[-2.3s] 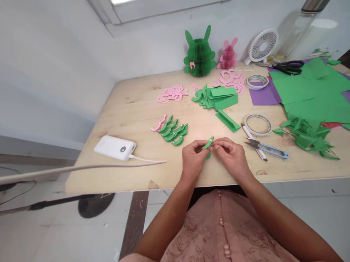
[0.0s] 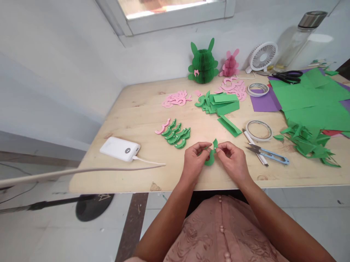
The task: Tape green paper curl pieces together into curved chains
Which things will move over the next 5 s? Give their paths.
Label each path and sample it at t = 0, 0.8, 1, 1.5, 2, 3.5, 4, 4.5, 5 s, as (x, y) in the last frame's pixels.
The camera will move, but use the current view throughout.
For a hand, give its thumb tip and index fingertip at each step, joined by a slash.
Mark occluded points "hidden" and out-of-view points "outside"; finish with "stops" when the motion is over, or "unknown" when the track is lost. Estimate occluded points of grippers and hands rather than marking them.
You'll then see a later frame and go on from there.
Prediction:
blue thread snips: (269, 154) (269, 154) (269, 154) (269, 154) (269, 154) (253, 160) (242, 165) stops
small white tape piece: hidden hidden hidden hidden hidden (221, 153) (223, 159) (223, 162) (223, 163)
left hand: (212, 150)/(213, 146) (213, 153)/(212, 149) (213, 154)/(214, 151) (214, 154)/(214, 151) (211, 152)/(210, 150) (218, 156)/(222, 155) (219, 158)/(225, 159) (218, 163)/(224, 163) (218, 163)/(222, 164)
right hand: (217, 150)/(216, 152) (218, 149)/(216, 150) (216, 149)/(216, 153) (219, 146)/(217, 152) (221, 144)/(216, 149) (252, 165)/(248, 155) (243, 169)/(237, 161) stops

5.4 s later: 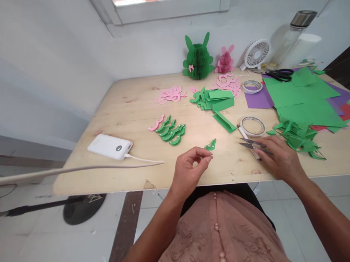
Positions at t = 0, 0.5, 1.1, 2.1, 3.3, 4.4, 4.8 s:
green paper curl piece: (209, 147) (209, 147) (209, 147) (209, 147) (205, 143) (203, 145) (203, 145)
left hand: (211, 158)/(212, 158) (212, 159)/(215, 154) (214, 164)/(218, 156) (212, 169)/(218, 158) (200, 146)/(202, 149) (203, 151)/(197, 146) (206, 153)/(198, 145)
right hand: (257, 150)/(253, 143) (255, 150)/(251, 144) (218, 158)/(216, 158) (217, 159)/(218, 162) (216, 157)/(218, 161) (213, 156)/(211, 160) (211, 158)/(209, 160)

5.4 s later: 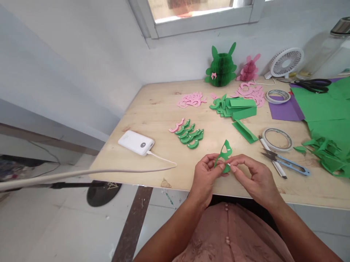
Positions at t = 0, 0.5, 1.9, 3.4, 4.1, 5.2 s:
left hand: (229, 164)/(221, 158) (230, 167)/(225, 164) (231, 163)/(226, 161) (230, 166)/(227, 165) stops

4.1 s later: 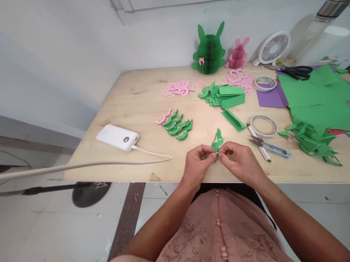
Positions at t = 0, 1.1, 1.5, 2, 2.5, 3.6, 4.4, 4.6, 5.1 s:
left hand: (219, 154)/(216, 156) (218, 153)/(215, 156) (218, 154)/(215, 155) (218, 154)/(216, 155) (218, 154)/(216, 156) (221, 154)/(217, 152) (221, 154)/(216, 152) (223, 153)/(216, 153) (220, 160)/(217, 147)

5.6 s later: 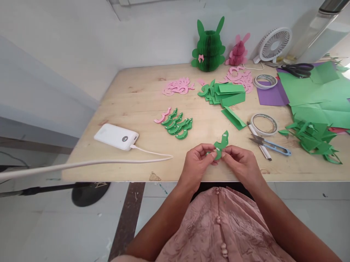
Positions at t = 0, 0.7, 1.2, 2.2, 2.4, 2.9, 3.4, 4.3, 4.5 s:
green paper curl piece: (220, 146) (222, 149) (220, 152) (224, 156) (224, 155) (218, 152) (199, 145) (183, 132) (180, 130)
left hand: (220, 152)/(217, 149) (221, 156)/(218, 154) (225, 158)/(221, 164) (225, 164)/(222, 167) (224, 163)/(221, 167) (211, 156)/(214, 164) (187, 148)/(187, 141) (182, 137)/(185, 138) (179, 135)/(182, 136)
right hand: (220, 153)/(217, 158) (228, 146)/(225, 156) (224, 149)/(223, 156) (230, 146)/(228, 151) (230, 145)/(229, 148) (225, 140)/(221, 146) (203, 129)/(202, 135) (214, 154)/(209, 150) (215, 155)/(210, 150)

